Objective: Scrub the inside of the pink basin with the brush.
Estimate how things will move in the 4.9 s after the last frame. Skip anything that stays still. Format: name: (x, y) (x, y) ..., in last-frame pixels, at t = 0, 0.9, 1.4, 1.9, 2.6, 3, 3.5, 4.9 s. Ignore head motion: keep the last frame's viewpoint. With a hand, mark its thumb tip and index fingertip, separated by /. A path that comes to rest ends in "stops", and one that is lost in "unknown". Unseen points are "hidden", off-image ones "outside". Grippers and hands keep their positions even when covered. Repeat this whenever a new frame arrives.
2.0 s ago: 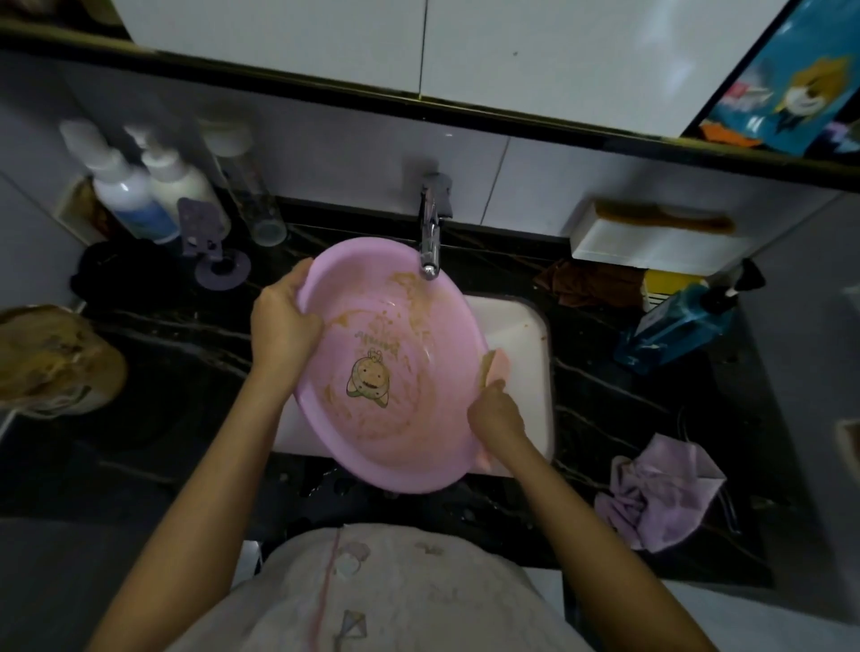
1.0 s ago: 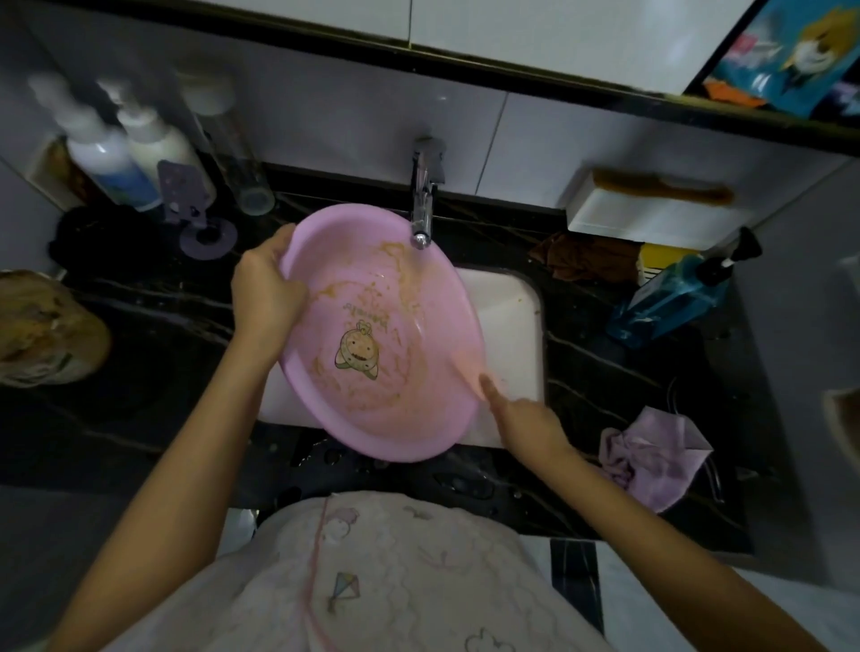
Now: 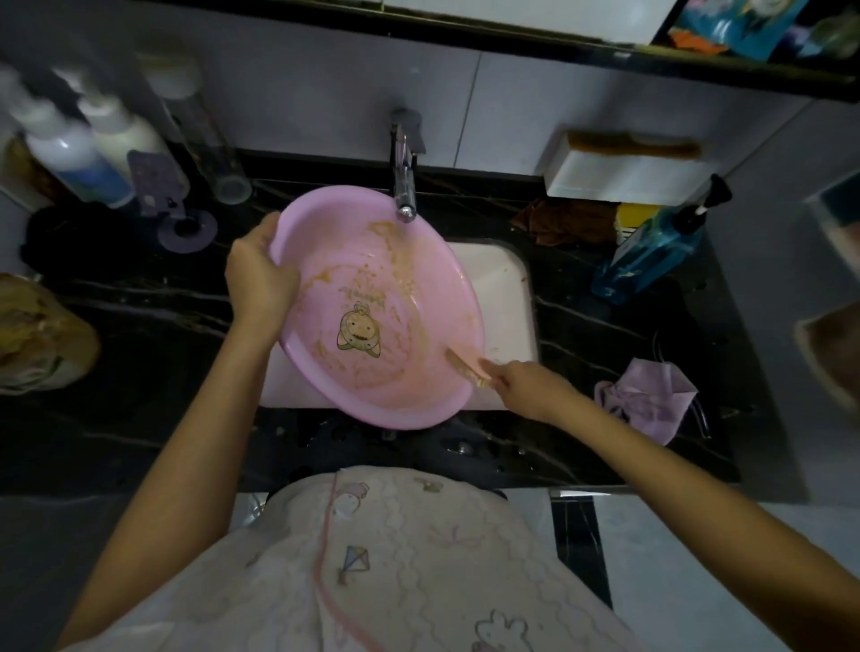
peach scrub brush: (486, 378) (454, 396) (462, 266) (459, 245) (438, 228) (434, 220) (453, 241) (464, 356)
left hand: (279, 269)/(283, 212) (267, 276)/(276, 220) (272, 245)/(293, 204) (287, 216)/(323, 184) (301, 211)/(337, 188) (303, 208)/(337, 184) (302, 213)/(336, 189) (300, 216)/(330, 183)
right hand: (493, 383)/(479, 360) (446, 396)/(437, 387) (437, 263)/(458, 264) (455, 253)/(433, 238) (443, 233)/(420, 226) (443, 222)/(418, 219) (453, 245)/(441, 236) (474, 359)/(449, 359)

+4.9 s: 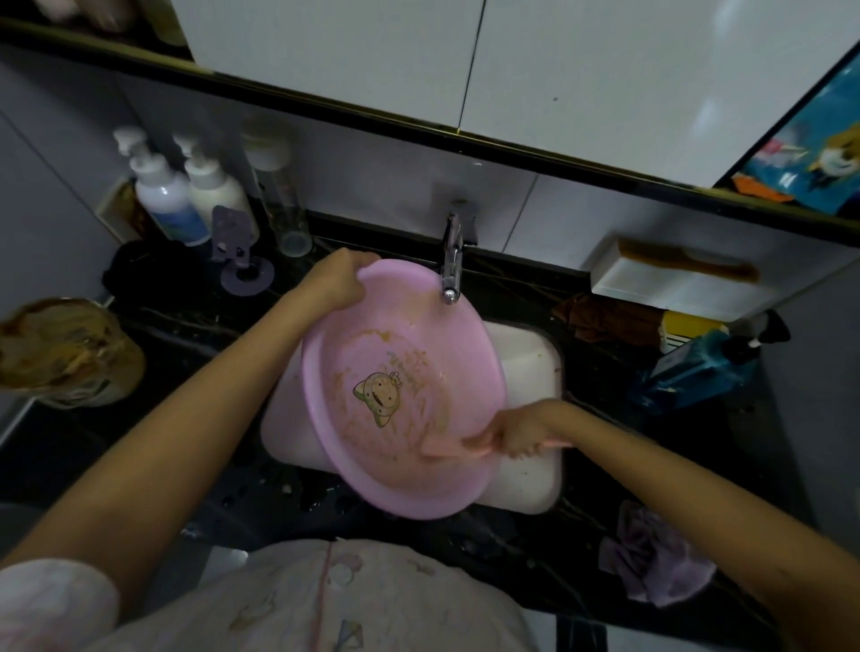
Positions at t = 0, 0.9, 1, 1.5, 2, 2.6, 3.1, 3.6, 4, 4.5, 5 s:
pink plastic basin: (403, 389) (404, 388) (403, 387) (433, 393) (432, 397) (398, 387) stops
peach scrub brush: (484, 445) (519, 412) (518, 399) (507, 369) (490, 468) (445, 466) (485, 387) (483, 332) (472, 306) (497, 341) (500, 400)
left hand: (350, 287)/(383, 259) (350, 290)/(378, 257) (349, 289)/(377, 255) (351, 337)/(357, 266) (349, 360)/(352, 304) (318, 360)/(294, 286) (346, 290)/(371, 262) (361, 286)/(383, 256) (357, 286)/(381, 249) stops
right hand: (493, 451)/(468, 443) (518, 416)/(501, 392) (522, 411)/(500, 384) (512, 372)/(491, 342) (503, 466)/(480, 460) (465, 469)/(425, 455) (463, 382)/(487, 386) (480, 341)/(479, 327) (480, 310)/(455, 301) (496, 349)/(482, 341) (525, 403)/(495, 403)

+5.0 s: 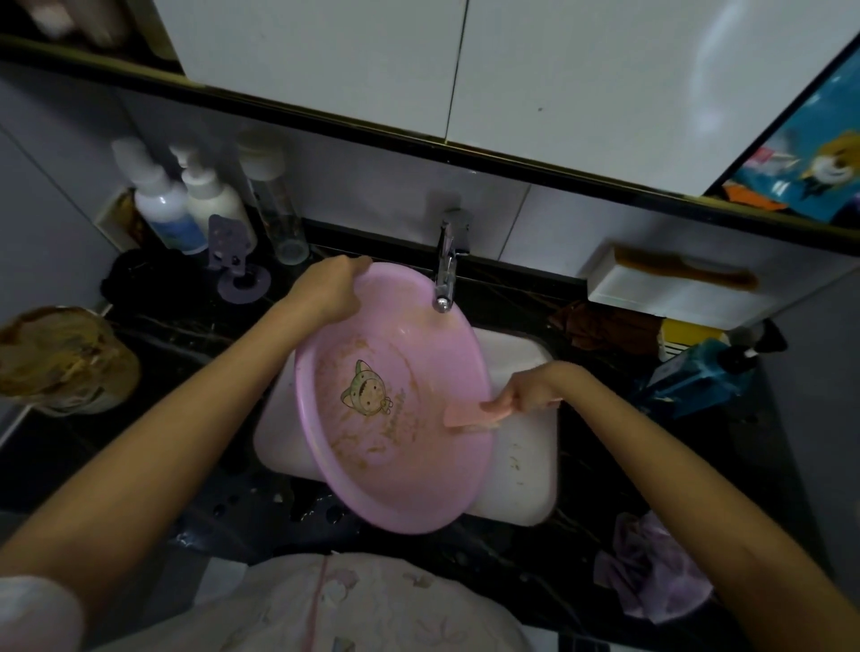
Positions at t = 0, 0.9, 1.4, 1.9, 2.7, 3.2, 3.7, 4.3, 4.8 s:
pink plastic basin: (395, 398) (389, 396) (389, 399) (391, 399) (381, 401) (372, 398) (374, 393) (378, 392) (382, 393)
peach scrub brush: (494, 410) (478, 394) (463, 364) (418, 327) (399, 317) (376, 328) (459, 369) (469, 353) (435, 473)
left hand: (344, 296)/(368, 259) (344, 292)/(364, 258) (344, 295)/(358, 253) (339, 296)/(355, 270) (316, 303)/(331, 278) (299, 309)/(316, 283) (298, 312)/(322, 284) (307, 311)/(320, 256) (306, 319)/(318, 267)
right hand: (519, 413)/(489, 412) (474, 391)/(490, 382) (457, 370)/(472, 357) (408, 351)/(438, 314) (394, 341)/(414, 299) (376, 357)/(383, 307) (463, 370)/(442, 351) (462, 362)/(447, 338) (452, 467)/(428, 467)

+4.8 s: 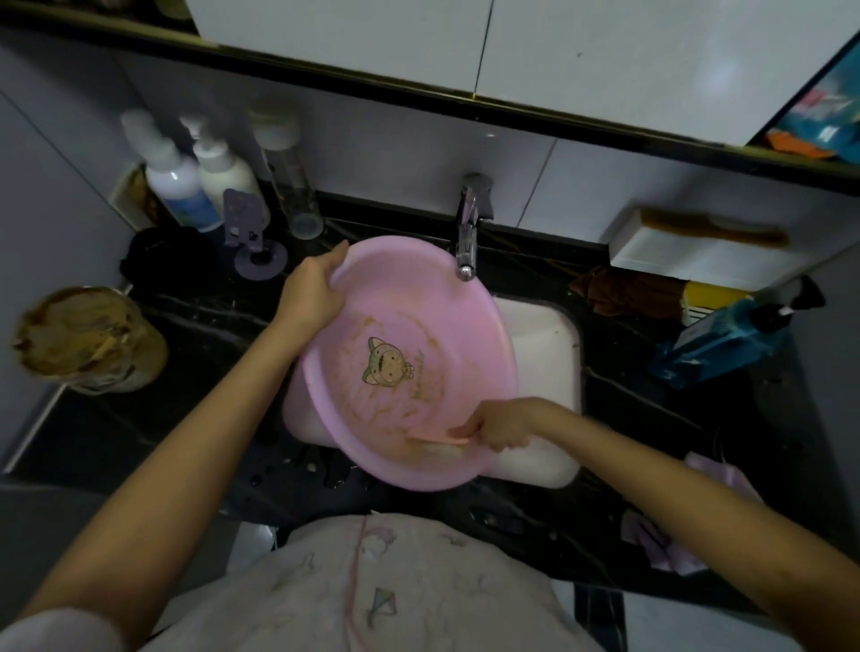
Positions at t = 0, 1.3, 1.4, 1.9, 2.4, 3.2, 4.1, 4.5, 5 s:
peach scrub brush: (464, 440) (504, 370) (480, 421) (403, 344) (423, 371) (419, 373) (371, 399) (407, 376) (403, 337)
left hand: (330, 292)/(339, 239) (328, 298)/(339, 244) (327, 300)/(335, 248) (333, 307)/(357, 254) (327, 314)/(345, 261) (326, 312)/(350, 249) (326, 312)/(332, 251) (326, 318)/(331, 255) (330, 314)/(332, 247)
right hand: (481, 433)/(456, 434) (503, 384)/(497, 351) (482, 430)/(482, 415) (396, 361)/(409, 337) (418, 376)/(439, 351) (416, 376)/(437, 347) (368, 403)/(376, 362) (400, 378)/(414, 340) (371, 330)/(387, 336)

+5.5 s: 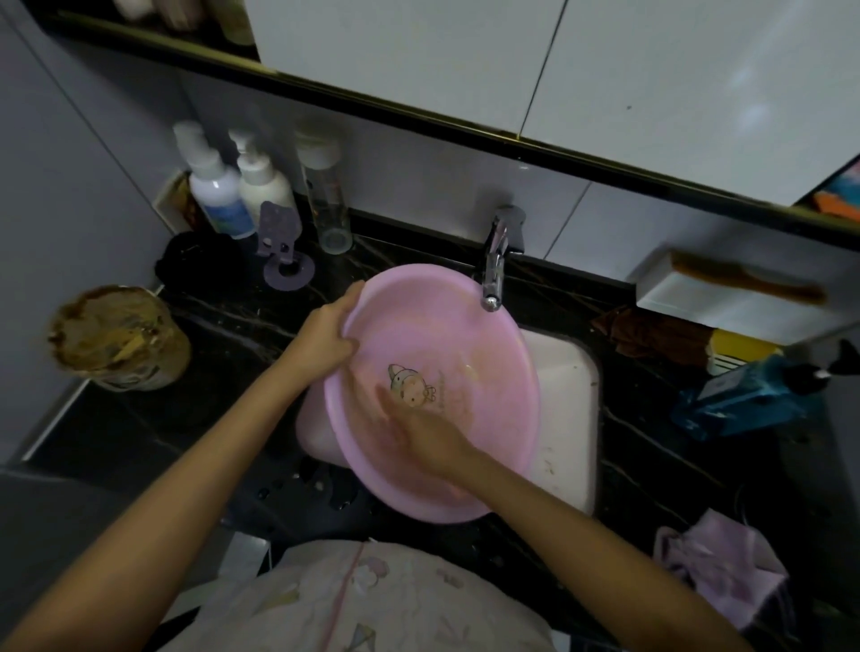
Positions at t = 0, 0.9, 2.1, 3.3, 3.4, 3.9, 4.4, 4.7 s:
peach scrub brush: (386, 418) (446, 448) (448, 487) (390, 460) (417, 399) (440, 437) (481, 370) (538, 412)
left hand: (352, 337)/(360, 272) (352, 339)/(353, 273) (341, 347)/(343, 278) (342, 348)/(345, 277) (340, 349)/(344, 278) (346, 345)/(348, 272) (335, 346)/(335, 277) (339, 342)/(340, 278)
right hand: (394, 429)/(385, 385) (438, 441)/(451, 436) (432, 474)/(437, 466) (374, 442)/(386, 432) (412, 417)/(424, 384) (428, 444)/(436, 446) (481, 370)/(475, 333) (502, 403)/(520, 406)

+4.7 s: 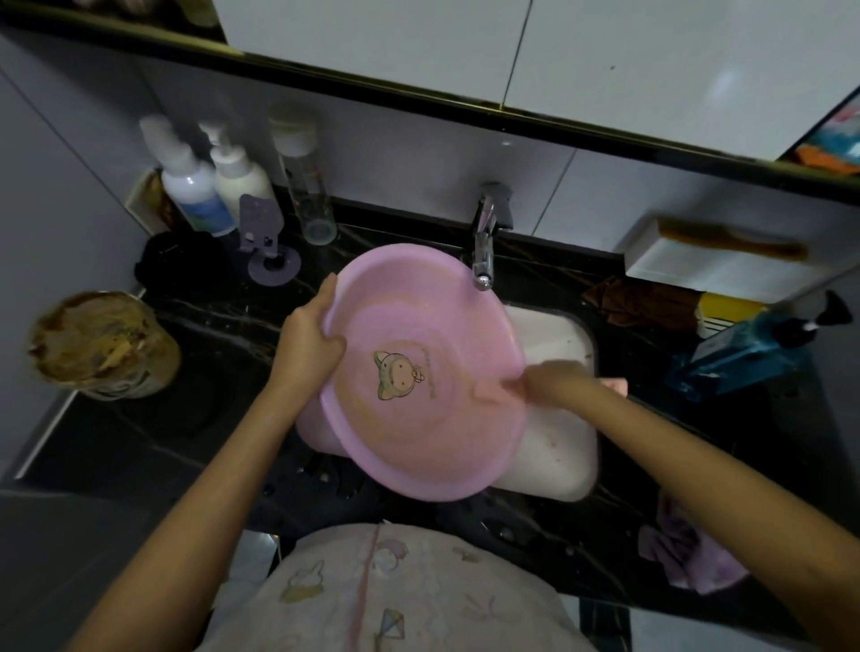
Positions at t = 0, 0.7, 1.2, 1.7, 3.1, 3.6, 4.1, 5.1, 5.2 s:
peach scrub brush: (537, 389) (545, 371) (491, 460) (495, 415) hidden (412, 355) (447, 368) (385, 364) (406, 372)
left hand: (335, 333)/(330, 268) (335, 334)/(334, 267) (332, 333)/(328, 270) (340, 330)/(343, 267) (343, 302)/(343, 276) (321, 333)/(321, 280) stops
right hand: (501, 382)/(519, 384) (519, 376)/(519, 366) (505, 458)/(465, 446) (492, 422)/(484, 404) unknown

